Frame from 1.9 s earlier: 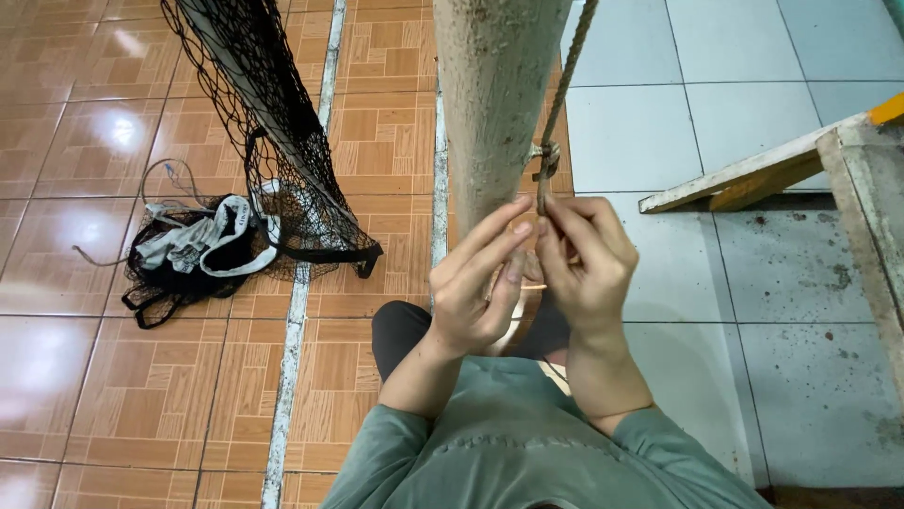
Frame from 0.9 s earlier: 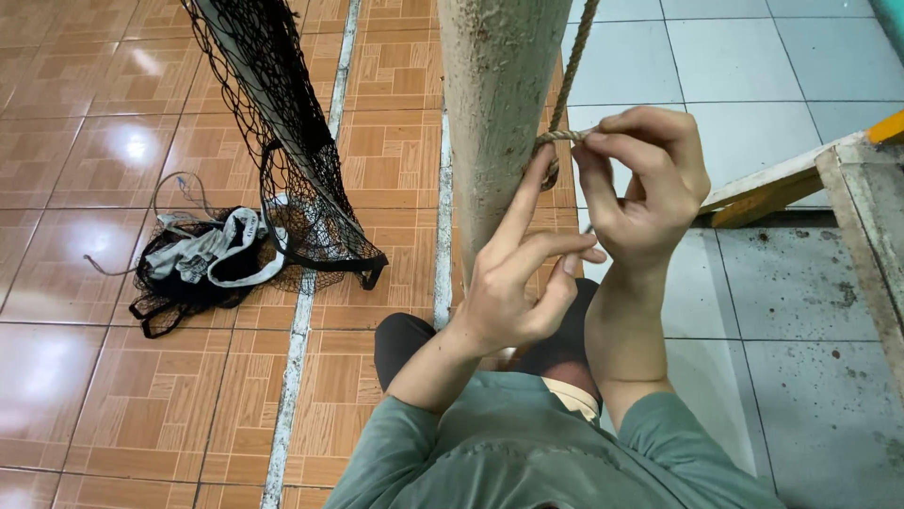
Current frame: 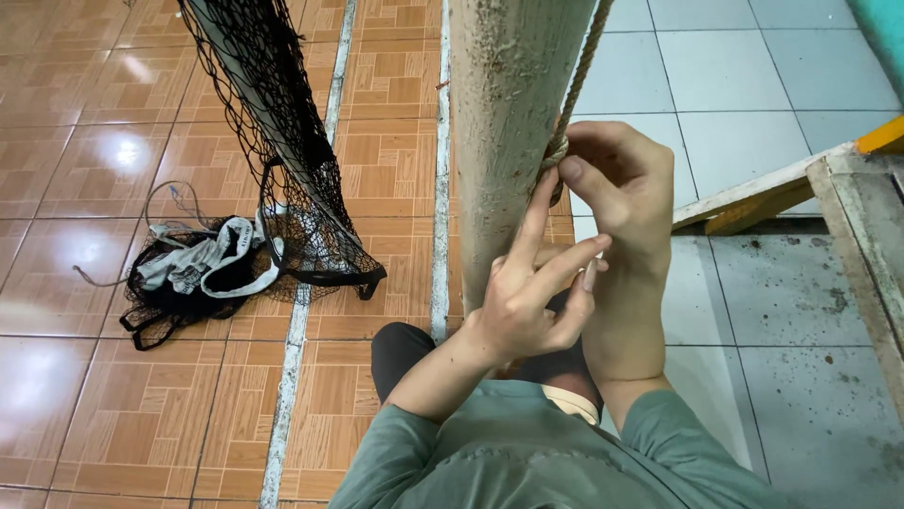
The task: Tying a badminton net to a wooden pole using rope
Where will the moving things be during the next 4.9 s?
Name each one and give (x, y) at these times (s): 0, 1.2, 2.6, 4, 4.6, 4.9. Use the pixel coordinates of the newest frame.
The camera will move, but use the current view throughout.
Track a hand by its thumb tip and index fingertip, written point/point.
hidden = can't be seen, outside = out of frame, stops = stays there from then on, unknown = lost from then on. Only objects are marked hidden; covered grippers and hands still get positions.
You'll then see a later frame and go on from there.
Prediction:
thick tan twisted rope: (555, 148) (571, 144) (559, 139) (560, 158) (579, 159) (589, 158)
left hand: (583, 271)/(599, 234) (535, 259)/(514, 197) (526, 215)/(537, 190) (543, 224)/(540, 214) (547, 225)/(546, 209) (561, 254)/(555, 236)
right hand: (561, 169)/(563, 134) (563, 161)/(590, 129) (595, 172)/(580, 161) (531, 249)/(525, 244) (633, 294)/(632, 269) (596, 353)/(584, 332)

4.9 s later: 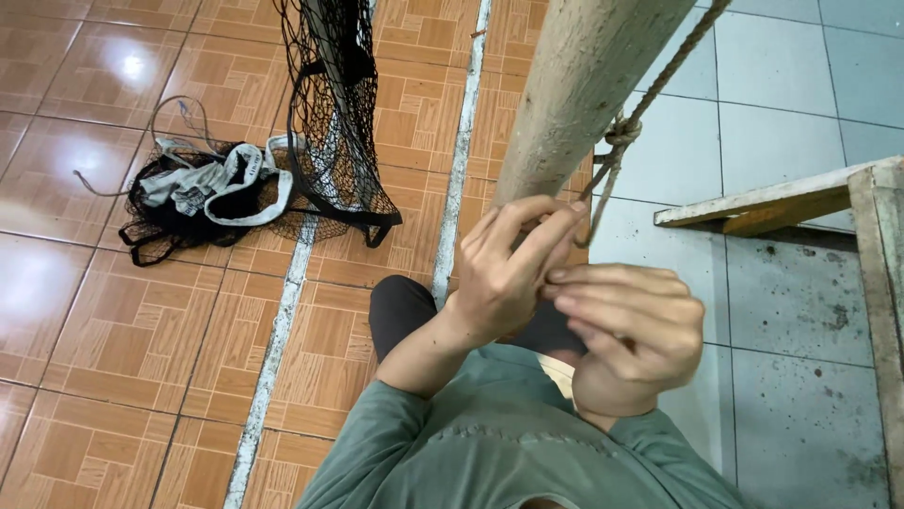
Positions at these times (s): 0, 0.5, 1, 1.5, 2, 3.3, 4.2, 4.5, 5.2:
thick tan twisted rope: (621, 134) (663, 132) outside stops
black badminton net: (336, 120) (336, 120) (336, 120) (336, 120) (336, 120) (549, 83) (521, 60) (537, 64) (557, 41)
left hand: (577, 225)/(576, 205) (561, 222)/(574, 203) (574, 219)/(586, 202) (549, 288)/(555, 274) (495, 250)/(496, 232) (526, 140)/(496, 98) (474, 144)/(463, 114) (551, 172)/(555, 152) (531, 120)/(496, 84)
right hand: (594, 323)/(586, 301) (594, 253)/(581, 241) (586, 226)/(570, 211) (665, 375)/(642, 380) (616, 335)/(590, 341) (589, 111)/(552, 106) (494, 135)/(495, 111) (530, 111)/(534, 88) (597, 215)/(590, 210)

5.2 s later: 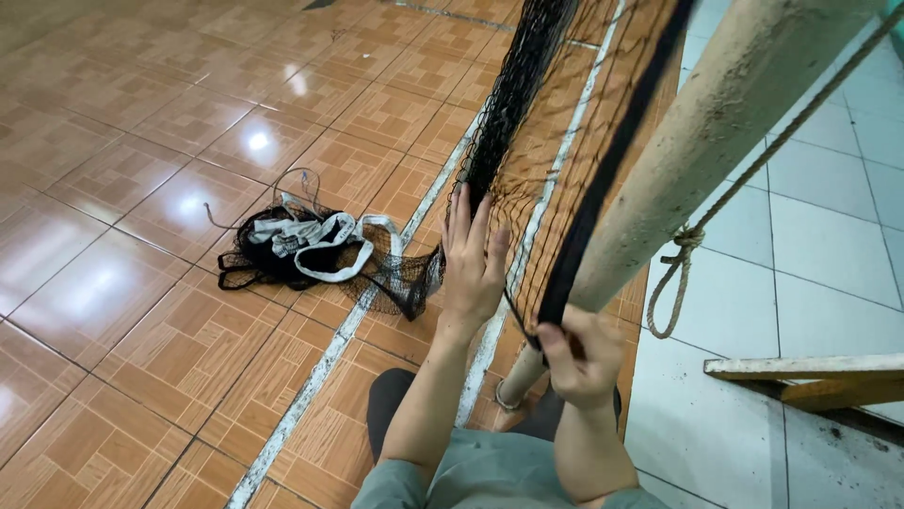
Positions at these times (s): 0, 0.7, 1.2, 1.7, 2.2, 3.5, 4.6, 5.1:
black badminton net: (530, 177) (539, 156) (526, 174) (529, 169) (515, 175) stops
thin whitish net cord: hidden hidden (532, 306) (552, 267) (564, 252) (571, 300) (575, 299) (571, 292)
left hand: (505, 229)/(491, 195) (537, 270)/(531, 247) (530, 272)/(527, 251) (551, 256)/(552, 240) (550, 264)/(550, 248) (579, 323)/(586, 328) (556, 308)/(567, 301) (578, 299)/(575, 313)
right hand: (545, 321)/(540, 315) (541, 274)/(547, 265) (545, 293)/(544, 286) (640, 272)/(644, 268) (610, 255)/(610, 248) (576, 358)/(575, 358) (576, 328)/(569, 319) (571, 315)/(568, 308)

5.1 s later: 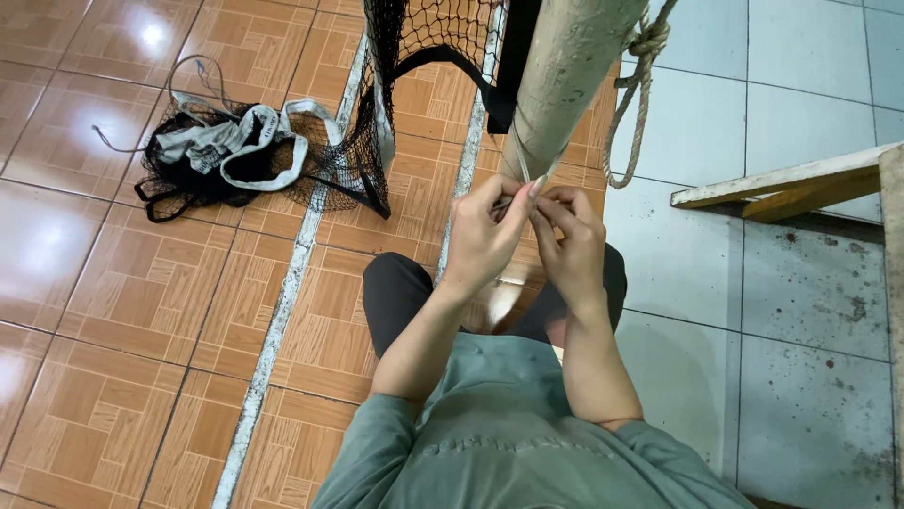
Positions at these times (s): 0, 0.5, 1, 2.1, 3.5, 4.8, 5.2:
thin whitish net cord: (528, 181) (536, 187) (535, 184) (538, 203) (531, 201) (547, 213) (541, 200)
left hand: (536, 187)/(535, 204) (534, 200)/(538, 210) (531, 201)/(537, 205) (534, 208)/(537, 210) (527, 213)/(531, 214) (526, 234)/(542, 215) (527, 221)/(538, 206)
right hand: (534, 207)/(530, 200) (553, 187)/(574, 170) (550, 182)/(553, 175) (541, 277)/(524, 282) (545, 204)/(547, 190) (542, 226)/(544, 232) (542, 217)/(537, 228)

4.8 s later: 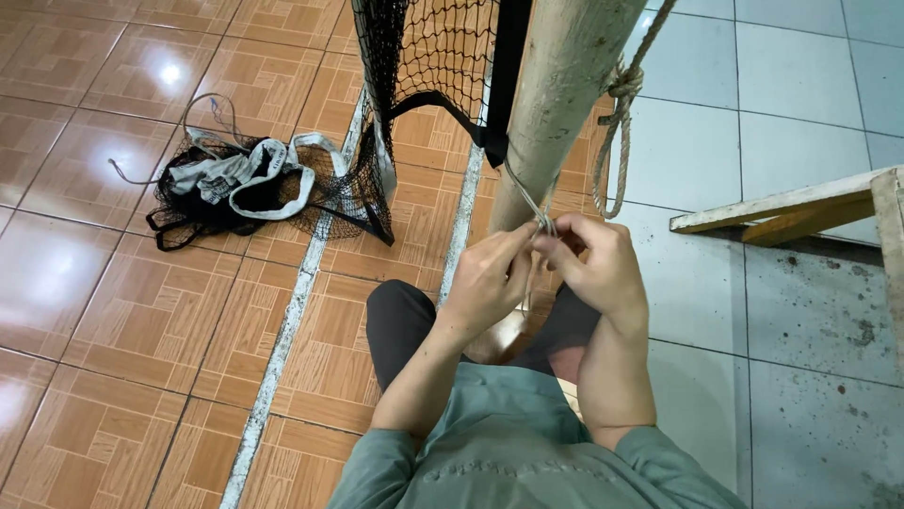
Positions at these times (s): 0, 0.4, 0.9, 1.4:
left hand: (524, 244)/(539, 225) (525, 231)/(534, 216) (519, 243)/(530, 232) (512, 243)/(520, 236)
right hand: (539, 235)/(542, 242) (539, 227)/(535, 238) (545, 243)/(538, 241) (550, 252)/(541, 238)

